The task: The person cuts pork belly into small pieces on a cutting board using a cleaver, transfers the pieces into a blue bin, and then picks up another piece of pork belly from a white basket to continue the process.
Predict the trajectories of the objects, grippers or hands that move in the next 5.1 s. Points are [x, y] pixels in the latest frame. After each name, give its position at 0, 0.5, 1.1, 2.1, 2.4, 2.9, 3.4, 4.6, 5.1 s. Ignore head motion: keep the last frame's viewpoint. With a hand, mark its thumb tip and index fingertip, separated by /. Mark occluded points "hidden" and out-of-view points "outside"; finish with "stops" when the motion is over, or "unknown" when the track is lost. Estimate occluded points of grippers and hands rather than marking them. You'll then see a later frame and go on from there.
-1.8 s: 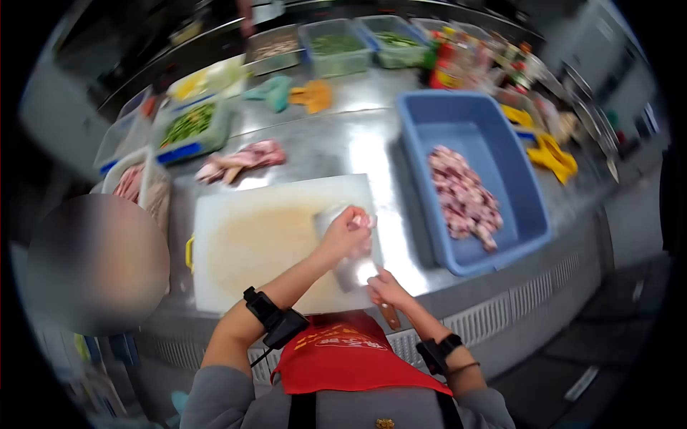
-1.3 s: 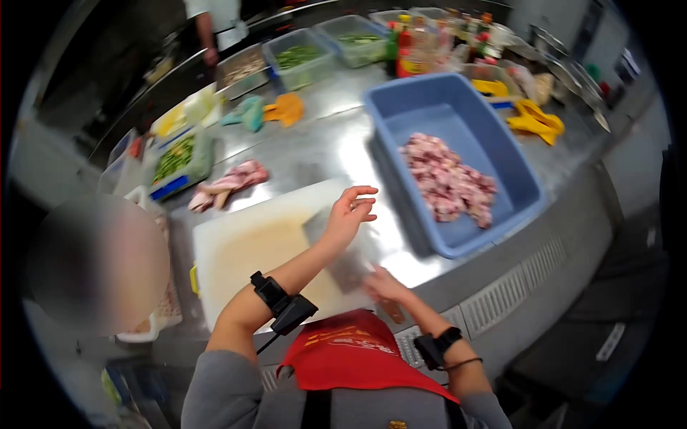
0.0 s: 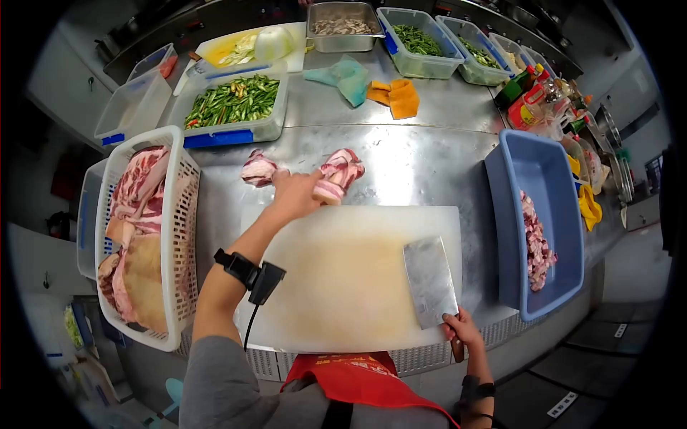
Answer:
cleaver with wooden handle: [432, 287] [433, 289] [433, 292] [423, 296] [389, 264] [420, 280] [418, 288] [412, 293] [379, 289]
pork belly strip: [311, 188] [337, 288] [369, 302] [364, 303] [361, 303] [363, 303] [363, 305] [359, 306] [356, 306]
pork belly strip: [335, 177] [334, 224] [319, 214] [313, 224] stops
left hand: [319, 202]/[317, 181] [359, 298]/[346, 275] [316, 276]/[315, 260] [397, 296]/[400, 292] [397, 295]/[399, 291] [389, 302]/[392, 295] [389, 302]/[393, 295] [387, 302]/[389, 294] [380, 308]/[384, 301]
right hand: [444, 317]/[444, 316] [445, 318]/[445, 316] [448, 320]/[444, 316] [451, 333]/[452, 324] [421, 303]/[422, 295] [449, 318]/[449, 310] [443, 323]/[443, 315] [441, 326]/[441, 319] [415, 323]/[414, 314]

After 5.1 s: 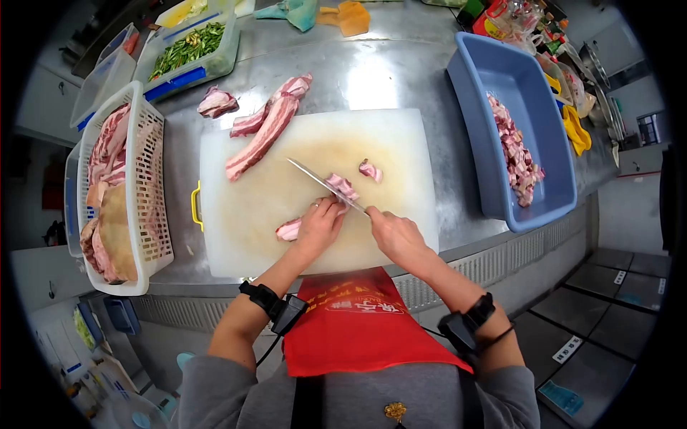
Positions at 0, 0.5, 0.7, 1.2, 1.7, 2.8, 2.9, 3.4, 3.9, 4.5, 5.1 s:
cleaver with wooden handle: [332, 189] [355, 209] [326, 199] [377, 177] [394, 146] [361, 192] [352, 186] [357, 186] [327, 185] [312, 191] [304, 196]
pork belly strip: [316, 218] [313, 221] [308, 223] [305, 217] [342, 199] [337, 207] [336, 207] [333, 212] [331, 213] [328, 216] [324, 217]
left hand: [340, 215]/[343, 205] [333, 222]/[335, 214] [333, 222]/[335, 213] [322, 218]/[324, 205] [360, 205]/[367, 190] [344, 216]/[345, 207] [345, 216]/[347, 207] [339, 222]/[339, 213] [340, 223]/[339, 213] [334, 227]/[334, 220] [329, 232]/[329, 225]
right hand: [379, 226]/[376, 216] [405, 249]/[401, 238] [376, 237]/[372, 226] [411, 218]/[411, 211] [420, 204]/[422, 195] [407, 234]/[406, 224] [393, 227]/[392, 217] [401, 227]/[398, 217] [373, 220]/[371, 210] [359, 223]/[355, 212] [352, 228]/[349, 220]

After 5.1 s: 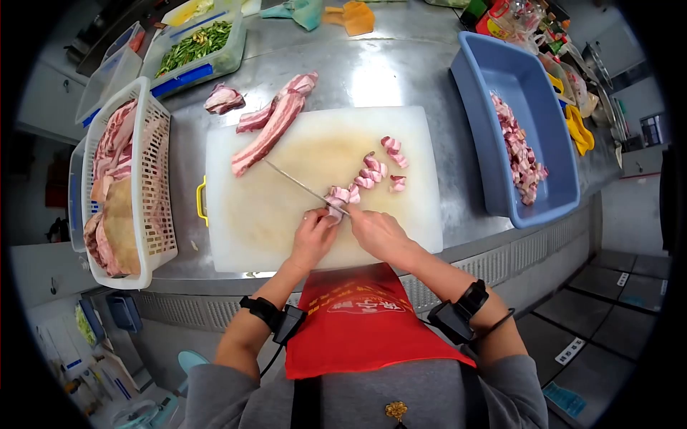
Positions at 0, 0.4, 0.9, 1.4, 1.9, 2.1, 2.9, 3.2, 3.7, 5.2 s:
cleaver with wooden handle: [310, 190] [339, 209] [310, 202] [370, 165] [411, 167] [370, 191] [375, 172] [375, 166] [353, 194] [358, 171]
pork belly strip: [272, 132] [272, 132] [272, 132] [272, 132] [272, 132] [269, 132] [296, 205] [302, 211] [300, 214] [315, 214]
left hand: [334, 226]/[334, 219] [331, 229]/[328, 222] [331, 229]/[331, 223] [339, 221]/[334, 195] [343, 154]/[340, 126] [273, 148]/[263, 119] [305, 213]/[302, 183] [328, 204]/[329, 184] [329, 210]/[328, 197] [336, 222]/[334, 206]
right hand: [357, 222]/[354, 214] [389, 243]/[385, 234] [361, 235]/[358, 226] [408, 219]/[407, 207] [431, 223]/[431, 215] [405, 232]/[405, 224] [407, 212]/[409, 207] [409, 214]/[411, 208] [398, 233]/[396, 224] [396, 211]/[395, 200]

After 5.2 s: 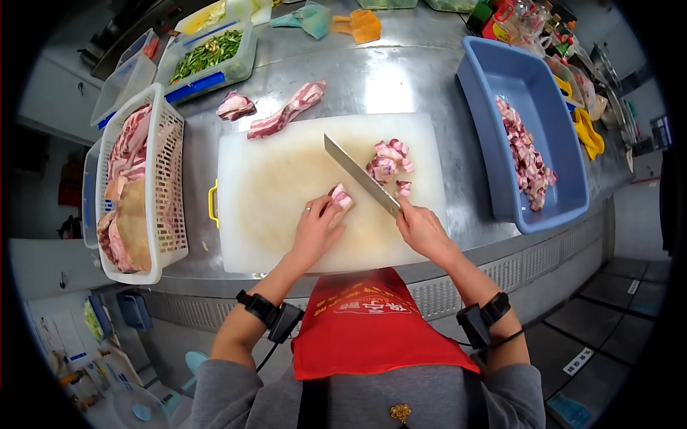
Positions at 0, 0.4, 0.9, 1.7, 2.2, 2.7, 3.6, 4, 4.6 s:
cleaver with wooden handle: [363, 176] [355, 200] [335, 197] [332, 203] [347, 197] [298, 197] [292, 205] [342, 203] [303, 212]
pork belly strip: [321, 218] [322, 218] [319, 216] [314, 227] [314, 232] stops
left hand: [341, 226]/[339, 210] [340, 219]/[339, 208] [338, 216]/[336, 206] [333, 227]/[332, 215] [329, 228]/[324, 217] [325, 233]/[323, 224] [320, 242]/[319, 233] stops
right hand: [399, 216]/[399, 205] [400, 236]/[398, 225] [386, 236]/[381, 223] [384, 238]/[378, 226] [390, 234]/[388, 225] [347, 228]/[341, 214] [340, 235]/[334, 222] [385, 238]/[382, 227] [353, 245]/[350, 233]

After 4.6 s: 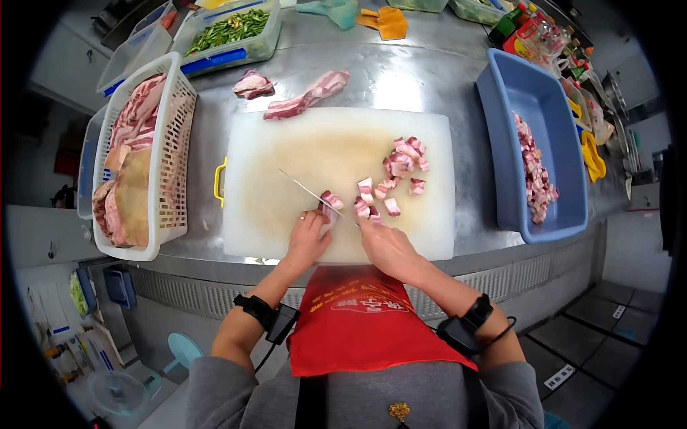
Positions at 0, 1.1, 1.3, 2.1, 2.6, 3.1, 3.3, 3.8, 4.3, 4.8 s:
cleaver with wooden handle: [320, 198] [386, 189] [363, 176] [343, 172] [365, 197] [360, 190] [356, 211] [349, 200] [318, 204] [378, 161]
pork belly strip: [321, 219] [357, 203] [357, 200] [351, 205] [350, 212] [344, 217] [344, 219] [341, 220] [337, 220] hidden
pile of diced pork belly: [396, 175] [396, 175] [396, 175] [396, 175] [396, 175] [396, 175] [396, 175] [396, 175] [396, 175] [407, 164]
left hand: [326, 231]/[326, 221] [364, 214]/[367, 203] [365, 213]/[368, 203] [358, 219]/[361, 208] [354, 227]/[354, 215] [350, 230]/[349, 220] [347, 232]/[346, 223] [348, 232]/[346, 224] [344, 233]/[345, 226] [351, 210]/[350, 189]
right hand: [368, 237]/[365, 224] [425, 235]/[425, 225] [405, 221]/[404, 210] [384, 211]/[383, 202] [414, 236]/[411, 227] [404, 230]/[401, 220] [407, 247]/[404, 237] [394, 234]/[390, 223] [368, 232]/[363, 222] [412, 220]/[412, 201]

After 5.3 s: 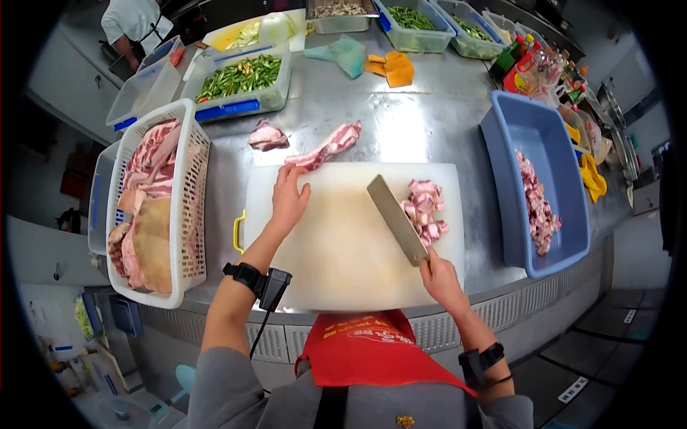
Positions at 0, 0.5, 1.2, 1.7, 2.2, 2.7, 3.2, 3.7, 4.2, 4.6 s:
cleaver with wooden handle: [398, 222] [400, 220] [403, 222] [405, 224] [391, 240] [387, 228] [396, 231] [389, 248] [355, 220] [379, 242]
pork belly strip: [324, 150] [337, 148] [339, 244] [345, 260] [345, 260] [343, 260] [341, 262] [343, 264] [340, 254] [338, 262]
left hand: [305, 186]/[303, 173] [336, 159]/[324, 161] [352, 258]/[348, 236] [365, 270]/[369, 248] [374, 260]/[377, 249] [354, 269]/[347, 251] [329, 259]/[321, 250] [366, 264]/[366, 254] [362, 259]/[364, 252] [359, 258]/[361, 251]
right hand: [423, 261]/[425, 248] [422, 263]/[425, 252] [426, 261]/[428, 246] [430, 264]/[429, 249] [426, 282]/[424, 270] [422, 265]/[421, 253] [426, 269]/[425, 253] [421, 291]/[422, 280] [387, 260]/[384, 245] [410, 280]/[409, 269]

